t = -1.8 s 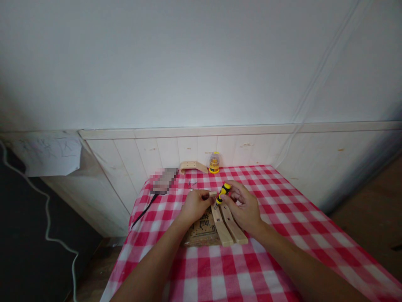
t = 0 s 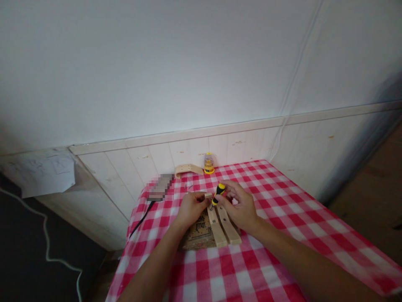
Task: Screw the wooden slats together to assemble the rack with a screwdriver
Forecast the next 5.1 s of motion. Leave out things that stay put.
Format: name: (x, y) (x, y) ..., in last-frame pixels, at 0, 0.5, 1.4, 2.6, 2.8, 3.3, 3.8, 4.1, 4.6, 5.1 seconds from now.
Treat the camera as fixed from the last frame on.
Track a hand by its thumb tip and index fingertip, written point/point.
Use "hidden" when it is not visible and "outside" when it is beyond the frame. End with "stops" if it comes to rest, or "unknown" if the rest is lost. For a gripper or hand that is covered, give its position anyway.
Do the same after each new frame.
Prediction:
yellow and black screwdriver: (219, 192) (219, 198) (218, 201) (222, 187) (218, 192) (215, 193) stops
right hand: (218, 195)/(219, 182) (218, 200)/(219, 186) (215, 202)/(218, 190) (221, 189)/(223, 177) (218, 194)/(218, 180) (218, 194)/(213, 177) (212, 194)/(213, 181) (211, 195)/(212, 183) (216, 197)/(213, 183) (215, 197)/(216, 184)

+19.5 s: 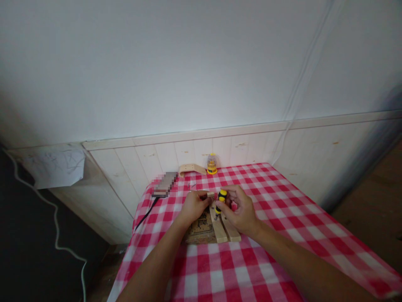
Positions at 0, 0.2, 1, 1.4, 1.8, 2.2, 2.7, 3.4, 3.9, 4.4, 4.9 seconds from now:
right hand: (218, 200)/(221, 191) (217, 201)/(222, 192) (218, 194)/(222, 184) (219, 197)/(215, 183) (217, 195)/(218, 184) (216, 195)/(219, 182) (221, 195)/(216, 182) (219, 193)/(217, 182) (217, 194)/(219, 184) stops

